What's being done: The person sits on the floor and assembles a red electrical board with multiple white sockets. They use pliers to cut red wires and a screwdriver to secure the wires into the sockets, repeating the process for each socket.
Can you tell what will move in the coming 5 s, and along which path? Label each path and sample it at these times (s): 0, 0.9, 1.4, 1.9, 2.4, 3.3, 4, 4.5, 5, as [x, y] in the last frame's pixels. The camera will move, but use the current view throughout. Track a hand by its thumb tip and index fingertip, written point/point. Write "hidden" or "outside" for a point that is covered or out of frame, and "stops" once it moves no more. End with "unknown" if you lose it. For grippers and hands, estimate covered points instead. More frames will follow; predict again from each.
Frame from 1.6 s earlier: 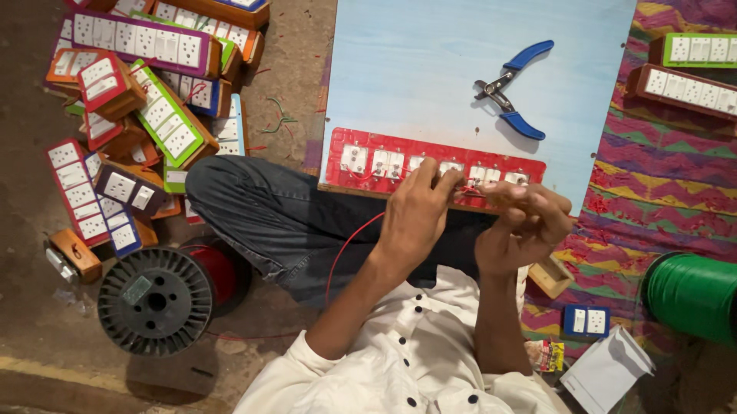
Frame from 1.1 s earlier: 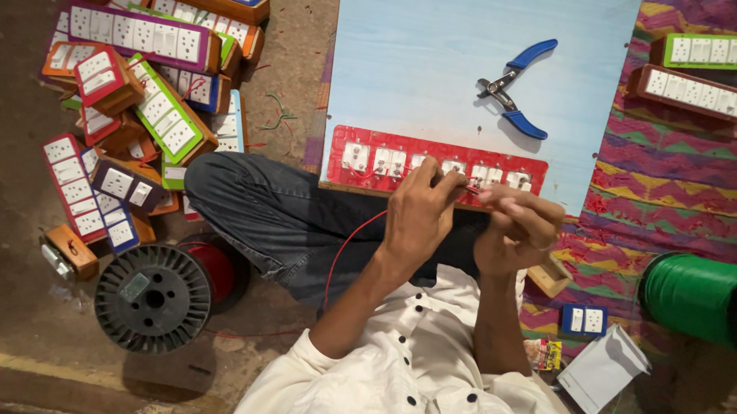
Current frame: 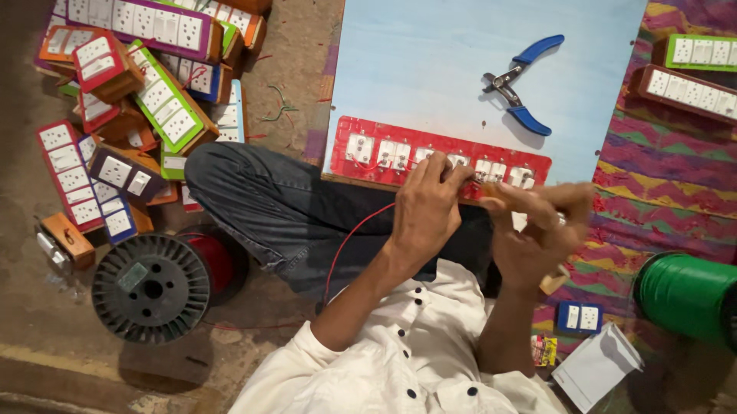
blue-handled pliers: [517, 84] [517, 84] [517, 84] [518, 81] [583, 193] [448, 230] [489, 222] [501, 216] [532, 206]
yellow-handled screwdriver: [502, 193] [498, 193] [503, 196] [472, 138] stops
red wire: [347, 239] [348, 238] [348, 235] [346, 253] [341, 239] [425, 201] [357, 249] [465, 181] [372, 255]
left hand: [455, 191]/[468, 175] [462, 189]/[463, 180] [468, 185]/[466, 177] [427, 197]/[423, 186] [424, 182]/[422, 165] [426, 203]/[425, 188] [448, 187]/[440, 184] [470, 183]/[471, 166] [515, 198]/[473, 177]
right hand: [481, 192]/[507, 178] [518, 211]/[499, 196] [494, 198]/[531, 183] [496, 109]/[514, 63] [593, 197]/[571, 181] [434, 226]/[448, 205] [474, 223]/[502, 200] [489, 223]/[504, 187] [509, 214]/[519, 187]

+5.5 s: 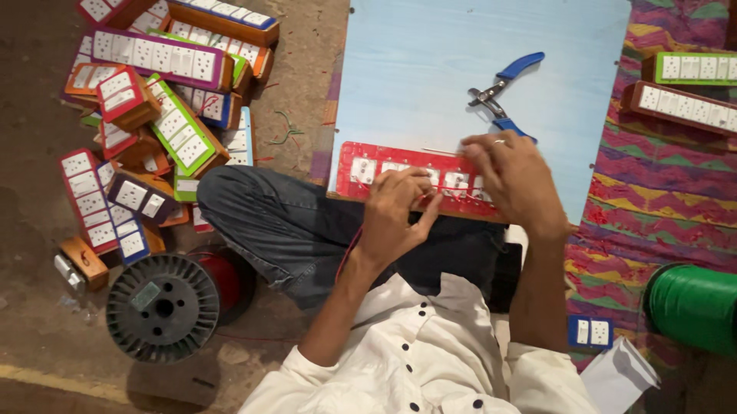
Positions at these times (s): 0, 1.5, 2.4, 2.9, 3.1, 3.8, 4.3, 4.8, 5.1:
yellow-handled screwdriver: [461, 154] [487, 185] [460, 212] [463, 209] [462, 209] [459, 208] [481, 184] [465, 184] [459, 180]
left hand: [438, 197]/[425, 193] [438, 191]/[429, 181] [404, 186]/[412, 181] [417, 197]/[417, 184] [417, 196]/[417, 184] [415, 199]/[426, 180] [430, 189]/[437, 174] [431, 183]/[428, 171] [433, 186]/[430, 171]
right hand: [471, 150]/[466, 145] [519, 189]/[517, 175] [442, 195]/[448, 188] [440, 188]/[447, 180] [442, 187]/[446, 180] [441, 187]/[445, 181] [480, 178]/[504, 152] [466, 186]/[485, 178] [465, 177]/[485, 170]

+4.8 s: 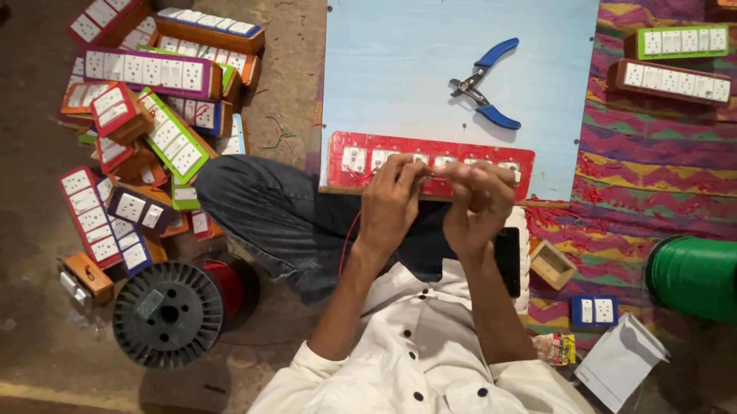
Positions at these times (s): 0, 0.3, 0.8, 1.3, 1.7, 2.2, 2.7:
blue-handled pliers: [481, 85] [481, 85] [481, 85] [481, 85] [481, 85] [480, 88] [546, 187]
yellow-handled screwdriver: [457, 176] [451, 172] [441, 172] [439, 175] [445, 180] [431, 145] [431, 145]
red board with white sockets: [431, 166] [429, 163] [427, 164] [424, 164] [429, 167] [418, 180] [446, 174]
red wire: [348, 236] [347, 234] [347, 239] [341, 243] [342, 244] [335, 186] [318, 252]
left hand: [424, 177]/[421, 165] [427, 180]/[423, 165] [415, 186]/[425, 166] [412, 186]/[423, 167] [420, 184]/[427, 168] [352, 187]/[345, 176] [374, 188]/[374, 173]
right hand: [459, 177]/[477, 168] [457, 168]/[476, 161] [453, 176]/[450, 155] [459, 184]/[455, 165] [455, 182]/[478, 172] [469, 119]/[480, 63] [561, 205]/[520, 199]

